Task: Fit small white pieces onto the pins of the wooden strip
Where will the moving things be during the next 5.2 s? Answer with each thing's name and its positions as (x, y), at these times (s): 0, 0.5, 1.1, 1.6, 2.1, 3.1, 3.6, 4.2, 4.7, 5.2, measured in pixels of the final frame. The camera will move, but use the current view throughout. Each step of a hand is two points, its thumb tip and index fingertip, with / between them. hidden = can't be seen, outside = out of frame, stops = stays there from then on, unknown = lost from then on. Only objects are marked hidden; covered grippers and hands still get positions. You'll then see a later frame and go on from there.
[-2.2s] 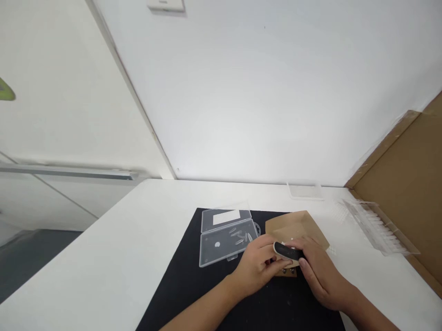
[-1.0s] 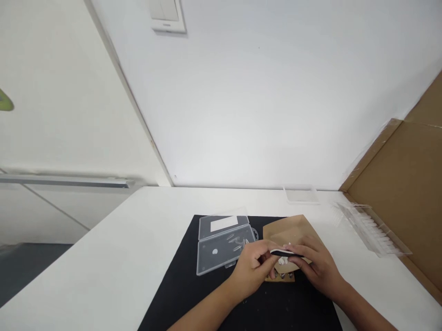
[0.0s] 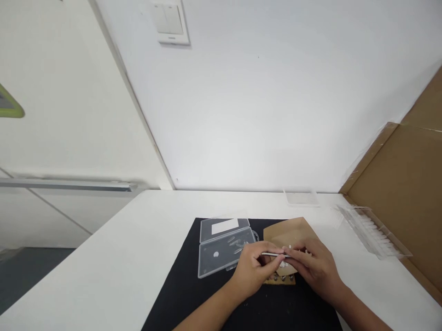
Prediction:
black nail file: (280, 255) (284, 259) (285, 259) (285, 259) (281, 239) (290, 244) (288, 242) (293, 248) (292, 250) (287, 244)
small white nail tip: (286, 255) (288, 257) (289, 256) (287, 258) (295, 248) (295, 244) (296, 244) (288, 257) (287, 262) (293, 246)
left hand: (284, 257)/(284, 256) (287, 262)/(289, 259) (288, 261)/(291, 258) (284, 264)/(288, 259) (274, 247)/(276, 248) (284, 254)/(285, 246) (280, 250)/(285, 247) (286, 262)/(292, 256) (285, 260)/(289, 258) (280, 252)/(282, 247)
right hand: (290, 257)/(283, 248) (291, 257)/(285, 250) (293, 253)/(287, 253) (294, 256)/(289, 262) (302, 248)/(294, 244) (295, 244)/(300, 247) (297, 245)/(298, 247) (290, 256)/(293, 261) (289, 260)/(291, 264) (295, 245)/(297, 249)

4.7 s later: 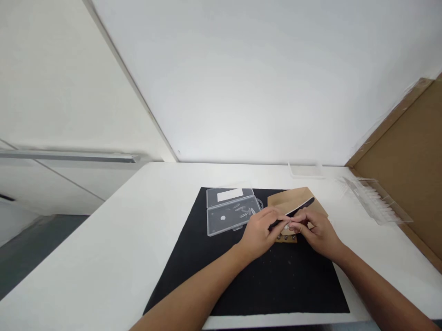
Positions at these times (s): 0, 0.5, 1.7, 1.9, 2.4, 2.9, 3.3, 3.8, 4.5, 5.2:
black nail file: (294, 213) (290, 208) (290, 206) (296, 212) (291, 214) (292, 211) (289, 210) (287, 208) stops
small white nail tip: (289, 223) (295, 211) (293, 216) (290, 220) (290, 224) (291, 218) (295, 210) (292, 209) (291, 207) (287, 210)
left hand: (287, 221)/(291, 221) (282, 215)/(284, 211) (281, 217)/(291, 210) (283, 223)/(296, 219) (283, 224)/(291, 220) (287, 220)/(290, 211) (286, 215)/(288, 209) (284, 214)/(286, 211) stops
right hand: (291, 223)/(292, 226) (298, 210)/(298, 214) (294, 215)/(295, 219) (293, 219)/(294, 224) (289, 225)/(293, 228) (293, 217)/(293, 224) (297, 211)/(298, 215) (293, 210)/(295, 216) (291, 208)/(295, 214) (290, 208)/(294, 214)

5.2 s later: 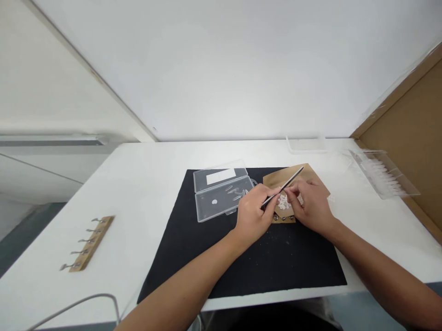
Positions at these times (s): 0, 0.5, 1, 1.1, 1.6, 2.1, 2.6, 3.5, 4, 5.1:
small white nail tip: (285, 189) (288, 183) (286, 184) (281, 190) (281, 190) (280, 191) (283, 189) (290, 181) (287, 185) (289, 180)
right hand: (288, 188)/(293, 193) (290, 183)/(294, 190) (287, 186)/(291, 193) (287, 187)/(290, 194) (286, 187)/(290, 196) (285, 189)/(289, 197) (287, 187)/(291, 194) (290, 183)/(294, 191) (291, 183)/(295, 191) (292, 179)/(297, 188)

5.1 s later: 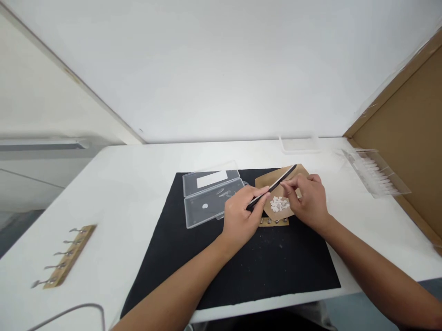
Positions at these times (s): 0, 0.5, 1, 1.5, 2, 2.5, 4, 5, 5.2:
black nail file: (272, 188) (239, 162) (221, 189) (225, 193) (228, 195) (228, 193) (221, 189) (217, 184) (216, 184)
small white nail tip: (281, 183) (284, 187) (280, 191) (277, 202) (284, 212) (283, 210) (258, 216) (252, 218) (252, 220)
left hand: (266, 193)/(270, 190) (238, 178)/(243, 167) (260, 191)/(262, 187) (275, 200)/(281, 203) (282, 216)/(286, 209) (283, 216)/(287, 209) (258, 198)/(254, 202) (247, 186)/(248, 188) (244, 184)/(248, 183)
right hand: (284, 182)/(289, 191) (285, 188)/(292, 193) (283, 192)/(291, 198) (284, 203)/(287, 209) (285, 217)/(285, 224) (281, 213)/(287, 220) (258, 230)/(261, 214) (253, 225)/(252, 213) (252, 225)/(252, 213)

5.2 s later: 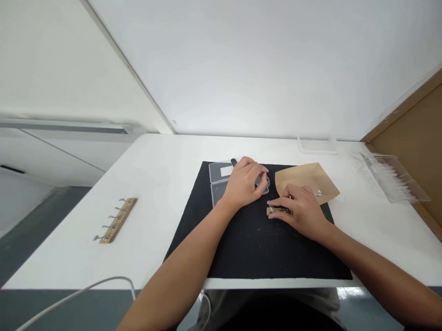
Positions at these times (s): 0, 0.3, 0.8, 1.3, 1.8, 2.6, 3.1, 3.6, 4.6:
black nail file: (241, 172) (241, 171) (241, 171) (241, 170) (239, 174) (236, 180) (231, 171) (222, 179) (261, 189)
left hand: (265, 175)/(268, 174) (265, 176)/(268, 174) (266, 177)/(269, 174) (263, 175)/(267, 173) (260, 173)/(258, 175) (247, 184)/(249, 183) (247, 171)/(240, 173) (239, 182)/(233, 185) (270, 188)/(276, 188)
right hand: (270, 213)/(270, 203) (269, 214)/(270, 204) (269, 214)/(270, 204) (271, 209)/(272, 205) (272, 208)/(281, 215) (272, 208)/(282, 214) (272, 208)/(282, 214) (273, 208)/(282, 215) (292, 191)/(290, 180)

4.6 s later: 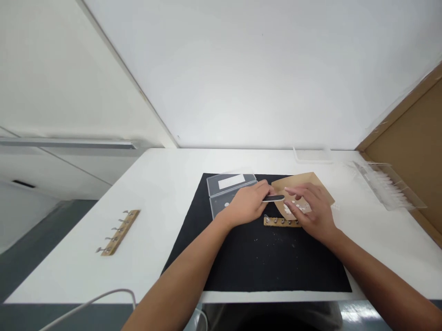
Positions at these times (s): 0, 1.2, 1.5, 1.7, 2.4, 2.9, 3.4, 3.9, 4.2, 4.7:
black nail file: (258, 200) (261, 196) (257, 187) (264, 184) (281, 192) (281, 193) (282, 192) (283, 193) stops
small white nail tip: hidden (291, 194) (295, 193) (297, 191) (300, 190) (298, 189) (299, 188) (300, 189) (298, 191) (301, 189)
left hand: (267, 198)/(272, 198) (274, 194)/(269, 194) (264, 184)/(259, 181) (266, 188)/(265, 181) (280, 195)/(284, 189) (280, 195)/(285, 189) (279, 198)/(290, 188) (281, 197)/(289, 191) stops
right hand: (288, 200)/(285, 190) (294, 195)/(297, 199) (297, 192)/(301, 198) (298, 191)/(302, 196) (300, 192)/(303, 195) (299, 192)/(300, 196) (302, 191)/(304, 195) (301, 192)/(304, 197) (300, 193)/(304, 199) (303, 193)/(308, 199)

